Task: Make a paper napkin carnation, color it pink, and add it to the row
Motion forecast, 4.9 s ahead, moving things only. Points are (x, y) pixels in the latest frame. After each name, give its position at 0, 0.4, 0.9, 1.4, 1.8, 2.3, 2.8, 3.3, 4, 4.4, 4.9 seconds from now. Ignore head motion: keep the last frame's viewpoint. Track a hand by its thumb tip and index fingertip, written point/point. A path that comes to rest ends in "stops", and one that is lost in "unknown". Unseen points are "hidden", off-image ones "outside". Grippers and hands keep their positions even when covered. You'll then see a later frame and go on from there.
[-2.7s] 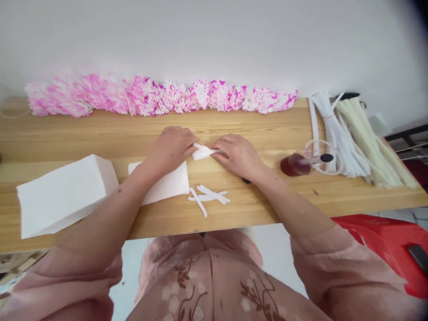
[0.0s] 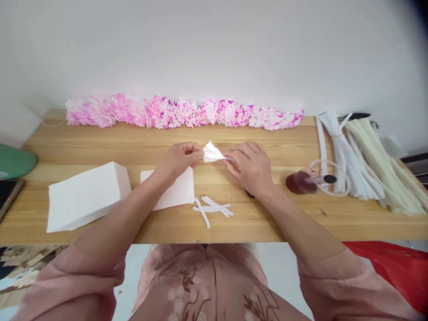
pleated white paper napkin: (214, 153) (214, 155) (215, 153) (217, 151) (218, 151) (218, 151) (217, 151) (213, 164) stops
left hand: (206, 155)/(202, 159) (209, 157)/(205, 154) (209, 157)/(204, 153) (204, 147)/(199, 143) (208, 156)/(207, 156) (208, 155)/(208, 157) (206, 154)/(208, 153) (198, 161)/(199, 165) (207, 163)/(206, 169) (202, 165)/(201, 170) (203, 166)/(202, 168)
right hand: (226, 159)/(224, 158) (226, 160)/(223, 159) (227, 158)/(225, 157) (228, 157)/(227, 157) (228, 157)/(227, 157) (229, 157)/(227, 157) (228, 157)/(226, 157) (223, 164)/(221, 164) (223, 164)/(222, 164) stops

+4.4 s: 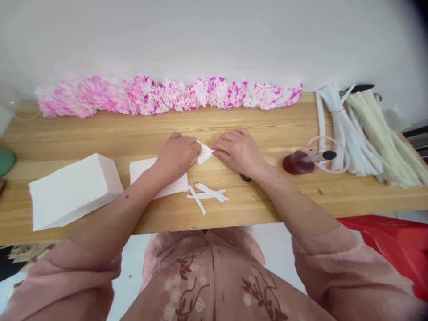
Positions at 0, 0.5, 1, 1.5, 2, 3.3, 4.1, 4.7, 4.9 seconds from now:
left hand: (195, 152)/(194, 158) (195, 153)/(195, 155) (194, 150)/(193, 152) (198, 150)/(196, 153) (196, 149)/(195, 154) (205, 152)/(203, 155) stops
right hand: (213, 151)/(213, 151) (214, 151)/(213, 152) (212, 153)/(211, 153) (213, 152)/(211, 151) (212, 152)/(210, 153) (224, 142)/(219, 143) (220, 149)/(220, 150) stops

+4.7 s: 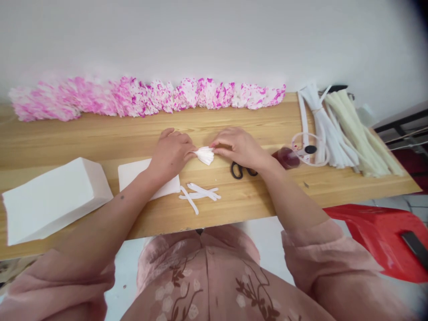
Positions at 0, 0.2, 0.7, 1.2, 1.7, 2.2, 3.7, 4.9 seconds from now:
pleated white paper napkin: (204, 155) (204, 156) (204, 154) (203, 154) (204, 154) (201, 153) (203, 153) (200, 126)
short white pipe cleaner: (206, 191) (206, 191) (206, 191) (206, 191) (206, 191) (206, 191) (206, 191) (185, 129)
left hand: (196, 151)/(195, 155) (196, 151)/(195, 155) (196, 152)/(195, 154) (197, 152)/(195, 155) (197, 152)/(195, 155) (197, 153)/(196, 153) (192, 153)/(193, 155) (183, 136)/(185, 144)
right hand: (212, 150)/(210, 150) (212, 148)/(211, 150) (213, 148)/(212, 150) (212, 150)/(214, 153) (213, 151)/(214, 154) (200, 158)/(200, 151) (207, 166)/(209, 166) (187, 143)/(191, 155)

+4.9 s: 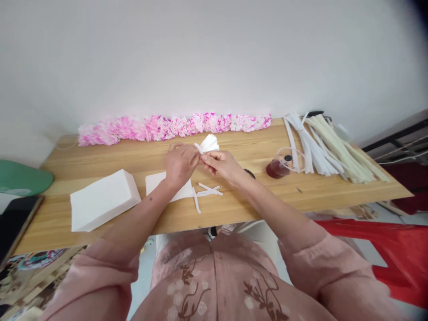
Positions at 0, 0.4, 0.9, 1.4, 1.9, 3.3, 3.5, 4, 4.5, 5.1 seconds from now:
pleated white paper napkin: (208, 145) (210, 145) (210, 148) (206, 152) (206, 161) (212, 153) (210, 152) (207, 151) (201, 151) (203, 150)
short white pipe cleaner: (198, 147) (200, 147) (201, 150) (197, 149) (200, 158) (203, 155) (203, 156) (204, 155) stops
left hand: (196, 152)/(197, 158) (201, 153)/(202, 158) (204, 153)/(203, 159) (202, 150)/(197, 159) (203, 159)/(199, 165) (206, 157)/(208, 150) (206, 159)/(209, 154) (206, 156)/(204, 156) (204, 153)/(202, 155) (204, 151)/(202, 158)
right hand: (200, 157)/(201, 166) (201, 153)/(201, 162) (202, 156)/(206, 165) (203, 158)/(209, 161) (205, 162)/(199, 154) (210, 158)/(211, 165) (210, 158)/(211, 164) (206, 159)/(208, 164) (207, 157)/(204, 157) (209, 155)/(209, 161)

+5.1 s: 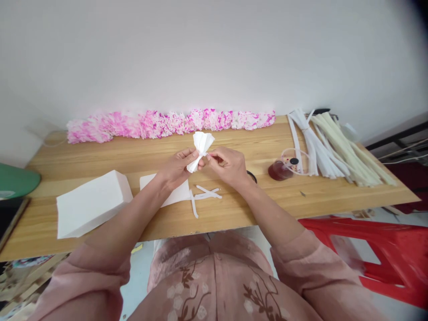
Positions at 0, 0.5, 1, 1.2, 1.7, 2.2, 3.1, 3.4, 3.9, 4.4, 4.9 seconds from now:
pleated white paper napkin: (201, 151) (199, 151) (201, 152) (201, 152) (199, 149) (199, 152) (211, 148) (200, 156) (208, 150) (205, 165) (209, 163)
left hand: (202, 152)/(200, 159) (204, 154)/(201, 155) (205, 155)/(201, 156) (206, 155)/(202, 156) (202, 152)/(198, 155) (203, 152)/(199, 159) (200, 155)/(199, 152) (199, 157)/(201, 154) (206, 155)/(205, 154) (205, 164)/(202, 172) (208, 171)/(201, 178)
right hand: (208, 156)/(208, 162) (203, 160)/(200, 160) (204, 158)/(207, 166) (205, 158)/(207, 167) (209, 153)/(209, 161) (205, 159)/(205, 161) (218, 144)/(215, 143) (207, 156)/(202, 150) (208, 153)/(205, 147) (212, 159)/(198, 154) (215, 166)/(225, 174)

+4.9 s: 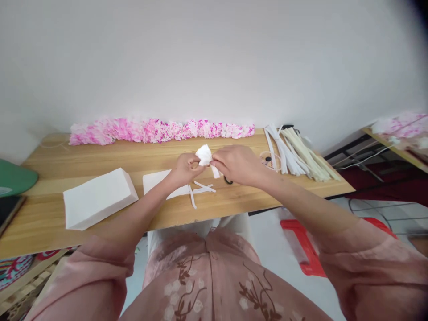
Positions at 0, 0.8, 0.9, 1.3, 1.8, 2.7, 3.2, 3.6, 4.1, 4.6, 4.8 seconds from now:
pleated white paper napkin: (207, 160) (204, 166) (203, 165) (209, 161) (191, 151) (189, 151) (189, 152) (190, 151) (195, 150) (200, 153) (199, 154)
short white pipe cleaner: hidden hidden hidden (208, 158) (192, 151) (192, 150) (193, 150) (196, 150) (199, 151) stops
left hand: (207, 166)/(201, 172) (207, 167)/(201, 171) (207, 166)/(201, 170) (203, 162)/(200, 168) (194, 148)/(187, 162) (193, 147)/(187, 163) (191, 149)/(188, 163) (194, 152)/(188, 163) (199, 155)/(195, 162) stops
right hand: (212, 161)/(220, 168) (214, 165)/(211, 161) (209, 163)/(212, 162) (204, 157)/(209, 164) (218, 143)/(214, 147) (197, 139)/(194, 140) (198, 139)/(195, 142) (201, 145)/(197, 145) (201, 152)/(208, 159) (206, 148)/(209, 157) (213, 148)/(204, 151)

